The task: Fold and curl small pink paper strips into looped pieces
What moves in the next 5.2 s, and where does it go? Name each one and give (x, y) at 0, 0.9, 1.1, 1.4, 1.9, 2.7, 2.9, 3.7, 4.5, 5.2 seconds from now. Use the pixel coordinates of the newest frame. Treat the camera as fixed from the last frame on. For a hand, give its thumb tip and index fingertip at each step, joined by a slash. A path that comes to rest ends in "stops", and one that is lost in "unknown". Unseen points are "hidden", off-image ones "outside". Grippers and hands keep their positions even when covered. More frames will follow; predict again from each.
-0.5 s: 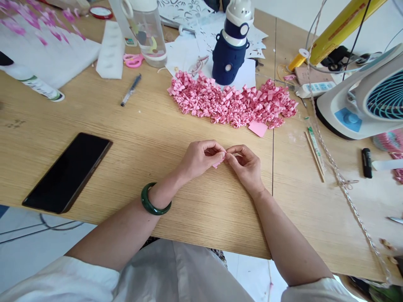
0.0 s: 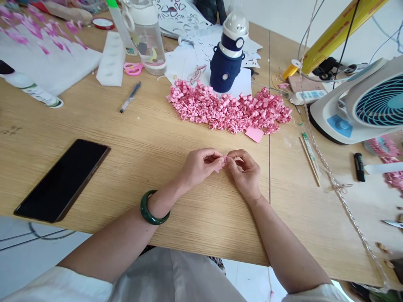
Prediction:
right hand: (227, 157)/(228, 161) (227, 163)/(222, 162) (227, 164)/(219, 161) (227, 162)/(220, 161) (224, 159)/(225, 161) (224, 160)/(225, 163) (226, 160)/(223, 165) (229, 157)/(225, 154) (224, 158)/(225, 161) (226, 157)/(228, 160)

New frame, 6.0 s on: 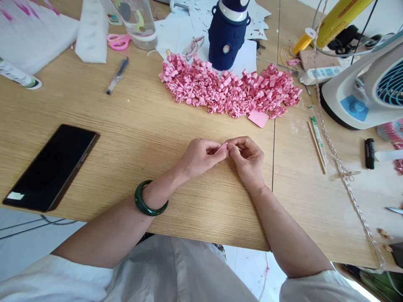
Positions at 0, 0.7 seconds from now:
left hand: (232, 147)/(220, 163) (231, 144)/(226, 151)

